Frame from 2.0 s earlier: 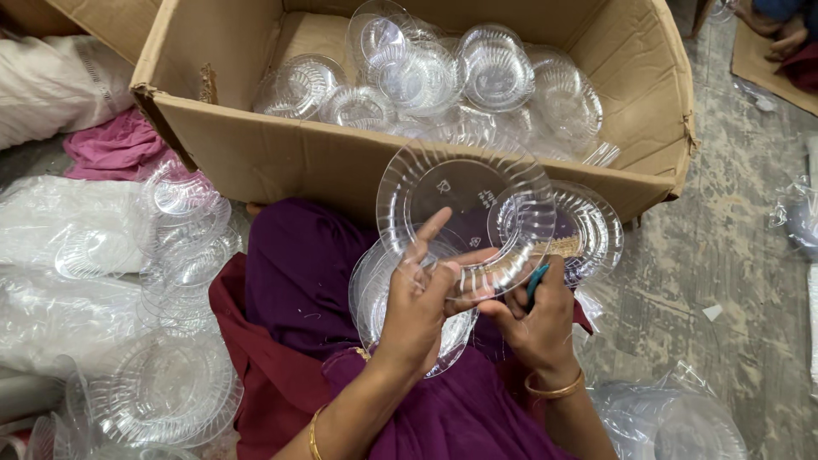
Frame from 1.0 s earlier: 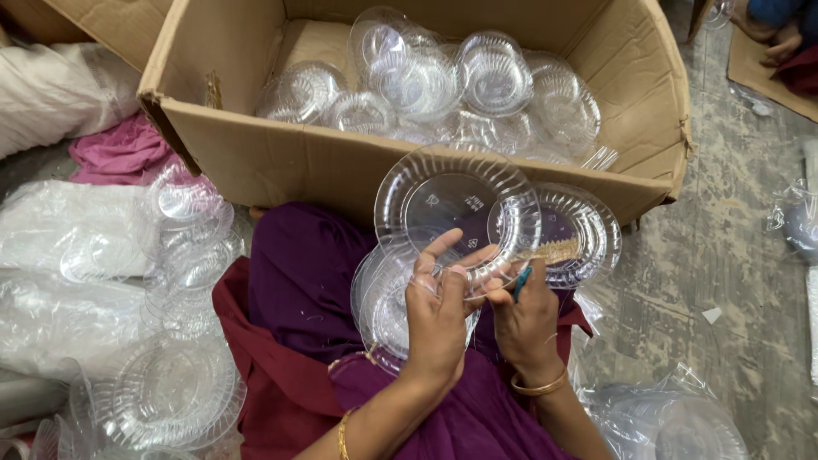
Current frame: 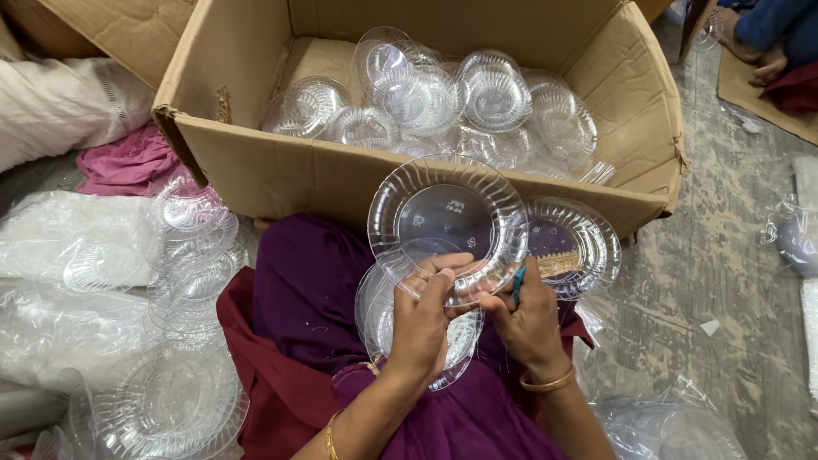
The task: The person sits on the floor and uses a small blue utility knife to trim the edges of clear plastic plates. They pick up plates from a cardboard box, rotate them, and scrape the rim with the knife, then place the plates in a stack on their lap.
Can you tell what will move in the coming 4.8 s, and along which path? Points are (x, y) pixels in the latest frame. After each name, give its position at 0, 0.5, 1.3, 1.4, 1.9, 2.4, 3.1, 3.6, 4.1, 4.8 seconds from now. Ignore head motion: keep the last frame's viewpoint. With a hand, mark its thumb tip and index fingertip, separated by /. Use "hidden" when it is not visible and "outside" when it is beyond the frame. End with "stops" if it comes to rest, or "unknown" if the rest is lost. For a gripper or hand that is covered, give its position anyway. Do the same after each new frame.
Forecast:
small blue utility knife: (518, 284) (514, 289) (514, 285) (509, 286) (504, 293) (491, 299) (527, 280) (510, 291) (504, 292) (536, 276)
clear plastic plate: (447, 231) (449, 227) (443, 231) (443, 230) (439, 236) (433, 231) (448, 241) (440, 238) (439, 238) (453, 251)
left hand: (446, 270)/(466, 259) (451, 270)/(470, 258) (459, 270)/(485, 264) (455, 278)/(477, 270) (455, 275)/(479, 266) (459, 272)/(477, 256) (434, 273)/(452, 258) (430, 270)/(446, 256) (433, 268)/(447, 252) (424, 280)/(446, 271)
right hand: (479, 302)/(503, 279) (483, 299)/(497, 282) (460, 315)/(504, 285) (452, 315)/(500, 281) (452, 307)/(494, 290) (462, 299)/(481, 291) (486, 310)/(516, 289) (479, 307)/(498, 290) (467, 311)/(490, 292) (499, 320)/(514, 274)

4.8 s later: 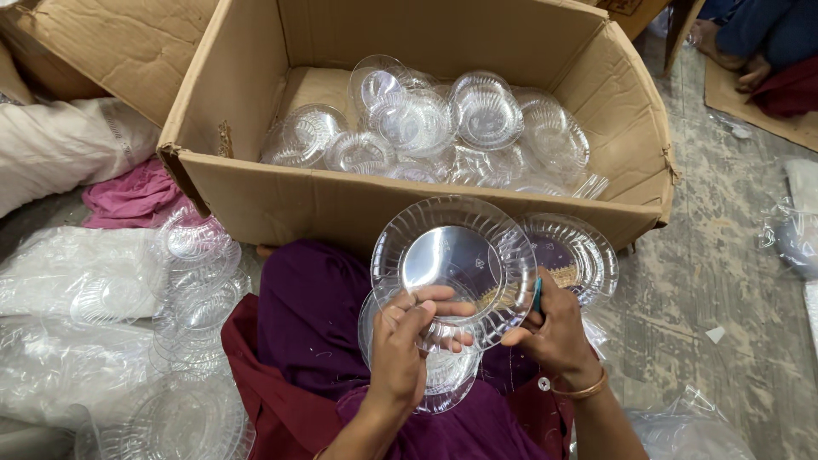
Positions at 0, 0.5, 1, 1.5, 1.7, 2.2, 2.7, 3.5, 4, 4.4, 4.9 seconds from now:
small blue utility knife: (537, 294) (516, 308) (516, 300) (549, 303) (638, 281) (614, 317) (631, 332) (596, 337) (595, 331) (612, 319) (587, 332)
clear plastic plate: (454, 273) (437, 271) (437, 273) (424, 308) (423, 336) (423, 336) (423, 336) (423, 336) (423, 336) hidden hidden
clear plastic plate: (556, 263) (556, 263) (556, 263) (556, 263) (556, 263) (547, 271) (561, 264) (501, 270) (486, 267) (426, 340) (424, 340)
clear plastic plate: hidden hidden hidden hidden hidden hidden hidden (541, 266) (541, 266) (553, 263) (509, 273)
left hand: (426, 302)/(447, 292) (412, 299)/(434, 289) (412, 300)/(434, 294) (395, 309)/(399, 310) (295, 276)/(295, 271) (409, 257)/(410, 227) (460, 293)/(462, 265) (421, 282)/(422, 239) (407, 278)/(410, 237) (393, 290)/(394, 256) (425, 284)/(423, 246)
right hand: (502, 340)/(515, 292) (491, 331)/(504, 313) (489, 334)/(505, 314) (513, 305)/(531, 308) (592, 277)/(626, 278) (592, 282)/(597, 277) (627, 295)/(625, 291) (580, 304)/(574, 299) (575, 299)/(576, 291) (597, 280)/(594, 280) (566, 298)/(559, 291)

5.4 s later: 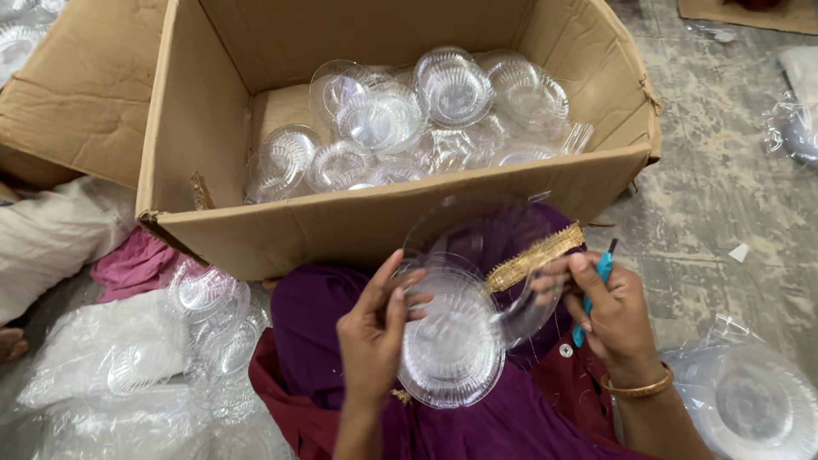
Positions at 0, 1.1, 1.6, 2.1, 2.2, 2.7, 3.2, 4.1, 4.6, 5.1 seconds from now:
small blue utility knife: (593, 294) (411, 102) (430, 138) (448, 169) (451, 164) (617, 199) (625, 328) (673, 344) (666, 340) (717, 331)
clear plastic plate: (483, 271) (436, 312) stops
clear plastic plate: hidden hidden hidden hidden hidden hidden hidden (581, 310) (549, 292) (285, 282)
clear plastic plate: hidden hidden hidden hidden hidden hidden hidden hidden (566, 294) (605, 273)
bunch of clear plastic plates: hidden (451, 193) (451, 193) (459, 193) (460, 186) (523, 183) (551, 291) (592, 329) (572, 349) (613, 327)
clear plastic plate: hidden (439, 117) (387, 173) (393, 177) stops
left hand: (401, 292)/(397, 254) (371, 258)/(392, 252) (377, 264)/(397, 253) (381, 263)/(400, 255) (381, 263)/(398, 254) (414, 242)/(443, 225) (484, 284)/(471, 271) (493, 282)/(493, 269) (483, 279)/(479, 252) (204, 299)/(192, 288)
right hand: (579, 260)/(555, 271) (395, 106)/(416, 109) (427, 150)/(439, 149) (457, 188)/(458, 177) (457, 183)/(454, 176) (572, 186)/(579, 198) (597, 300)/(588, 309) (641, 325)/(621, 318) (626, 325)/(610, 317) (671, 308)/(656, 307)

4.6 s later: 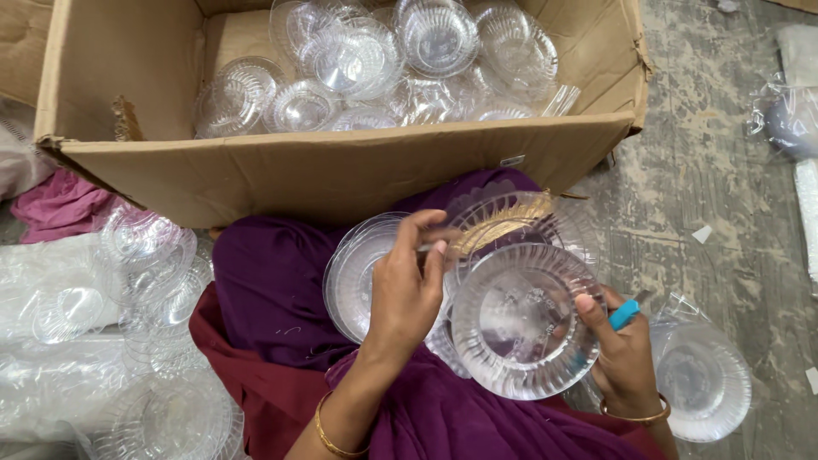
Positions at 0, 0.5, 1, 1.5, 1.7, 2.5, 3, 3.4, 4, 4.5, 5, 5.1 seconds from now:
small blue utility knife: (620, 317) (670, 311) (623, 301) (706, 281) (701, 282) (704, 283) (603, 303) (588, 307) (610, 307) (592, 341) (615, 350) (602, 375)
clear plastic plate: (509, 262) (208, 232) (154, 425) stops
clear plastic plate: (527, 266) (568, 247) (502, 249) (418, 213) (417, 212) (387, 281) stops
clear plastic plate: hidden hidden hidden hidden hidden hidden (507, 286) (486, 283) (465, 259) (444, 258) (447, 432) (458, 441)
bunch of clear plastic plates: (527, 321) (569, 302) (515, 313) (588, 268) (584, 269) (593, 263) (510, 292) (493, 290) (510, 315) (512, 334) (509, 348) (509, 348)
left hand: (441, 244)/(439, 215) (114, 246)/(99, 233) (407, 259)/(423, 232) (351, 239)/(367, 215) (347, 240)/(365, 214) (338, 263)/(331, 239) (434, 270)/(442, 250) (404, 250)/(400, 244) (415, 244)/(400, 244) (385, 222)/(392, 219) (468, 337)/(477, 360) (485, 345)/(491, 368)
right hand: (582, 300)/(569, 291) (629, 286)/(615, 284) (578, 282)/(560, 276) (655, 255)/(645, 246) (653, 257)/(641, 249) (655, 257)/(647, 251) (569, 274)/(556, 267) (553, 278)/(543, 276) (568, 289)/(569, 277) (554, 326)/(561, 322) (624, 380)/(593, 353) (618, 459)/(588, 392)

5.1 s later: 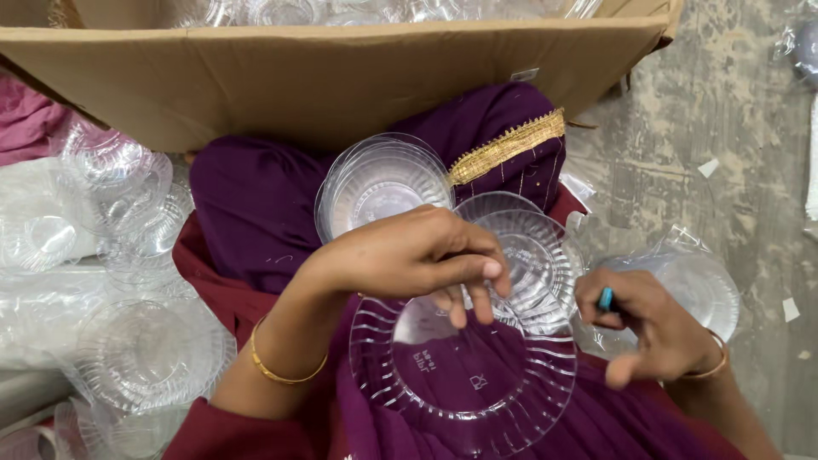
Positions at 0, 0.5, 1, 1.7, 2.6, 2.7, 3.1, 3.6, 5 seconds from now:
small blue utility knife: (606, 299) (562, 307) (554, 317) (551, 324) (547, 346) (545, 364) (549, 349) (547, 312) (595, 236)
clear plastic plate: (463, 358) (463, 364) (453, 377) (442, 376) (430, 379) (426, 378) (430, 381) (436, 376) (480, 227)
left hand: (494, 265)/(498, 290) (501, 274)/(495, 301) (484, 287)/(483, 309) (469, 281)/(473, 303) (442, 281)/(452, 303) (438, 281)/(447, 303) (443, 283)/(455, 306) (450, 279)/(461, 302) (416, 205)/(418, 135)
right hand: (617, 374)/(588, 315) (593, 428)/(536, 295) (585, 433)/(524, 294) (574, 415)/(539, 324) (543, 446)/(536, 353) (541, 445)/(529, 361) (549, 446)/(529, 358) (564, 434)/(535, 319) (568, 205)/(570, 171)

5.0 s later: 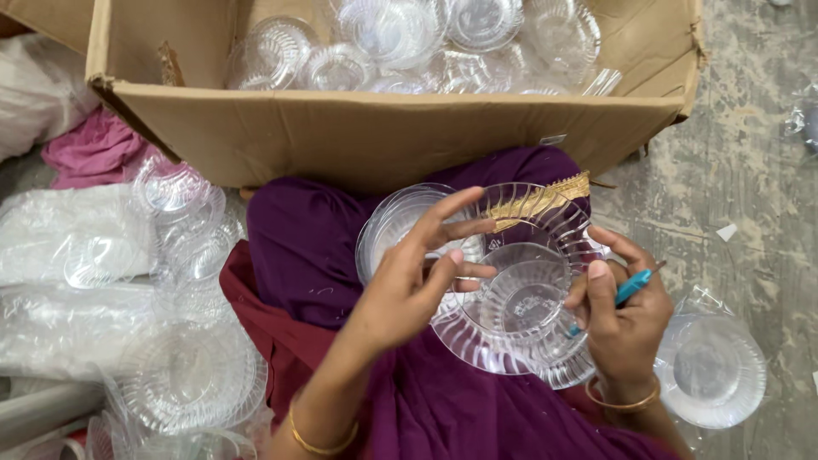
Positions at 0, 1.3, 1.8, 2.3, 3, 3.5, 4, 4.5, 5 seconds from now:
small blue utility knife: (622, 293) (560, 281) (569, 276) (572, 263) (582, 258) (552, 281) (601, 252) (632, 269) (667, 301)
clear plastic plate: (514, 277) (478, 212) (484, 212) (486, 206) (490, 207) (485, 201) (460, 210) (417, 261) (419, 257)
bunch of clear plastic plates: (542, 319) (542, 319) (542, 319) (542, 319) (542, 319) (542, 319) (542, 319) (549, 308) (584, 281)
left hand: (458, 253)/(463, 192) (457, 248)/(499, 235) (462, 250)/(506, 236) (465, 242)/(510, 224) (468, 243)/(514, 227) (466, 240)/(510, 220) (438, 255)/(480, 227) (378, 251)/(355, 214) (488, 267)/(485, 243)
right hand: (596, 262)/(597, 231) (519, 313)/(539, 268) (523, 310)/(540, 263) (535, 296)/(553, 262) (537, 297)/(561, 261) (526, 295)/(532, 264) (563, 267)/(582, 249) (595, 273)/(598, 271) (642, 265)/(635, 266)

